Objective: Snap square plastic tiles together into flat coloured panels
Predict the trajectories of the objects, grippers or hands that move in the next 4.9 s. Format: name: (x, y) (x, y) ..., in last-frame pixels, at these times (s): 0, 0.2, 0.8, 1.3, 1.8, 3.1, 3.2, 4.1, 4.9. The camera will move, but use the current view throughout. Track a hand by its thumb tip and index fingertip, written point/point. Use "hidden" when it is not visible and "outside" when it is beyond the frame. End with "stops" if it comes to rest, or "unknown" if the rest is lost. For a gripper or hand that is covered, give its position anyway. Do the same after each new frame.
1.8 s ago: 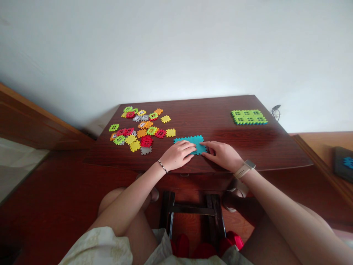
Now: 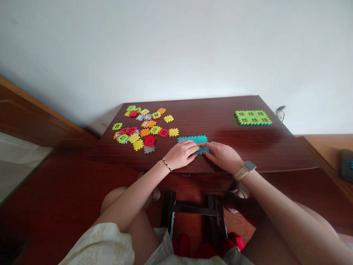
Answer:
left hand: (198, 155)/(201, 152) (197, 155)/(199, 152) (196, 154)/(201, 150) (197, 154)/(200, 152) (196, 155)/(199, 154) (196, 154)/(204, 149) (196, 154)/(204, 149) (190, 155)/(189, 135) (192, 154)/(195, 132)
right hand: (204, 152)/(200, 146) (204, 151)/(200, 146) (203, 151)/(201, 146) (204, 151)/(201, 147) (204, 151)/(201, 146) (213, 151)/(207, 146) (212, 152)/(206, 148) (208, 141)/(205, 127) (208, 137)/(207, 128)

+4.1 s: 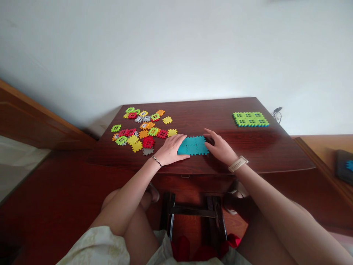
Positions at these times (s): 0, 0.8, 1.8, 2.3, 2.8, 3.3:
teal tile panel: (193, 146) (196, 144) (199, 140) stops
left hand: (189, 157)/(188, 136) (191, 155)/(193, 133) (188, 144)/(184, 131) (187, 142)/(185, 131) (190, 142)/(187, 137) (191, 141)/(190, 139)

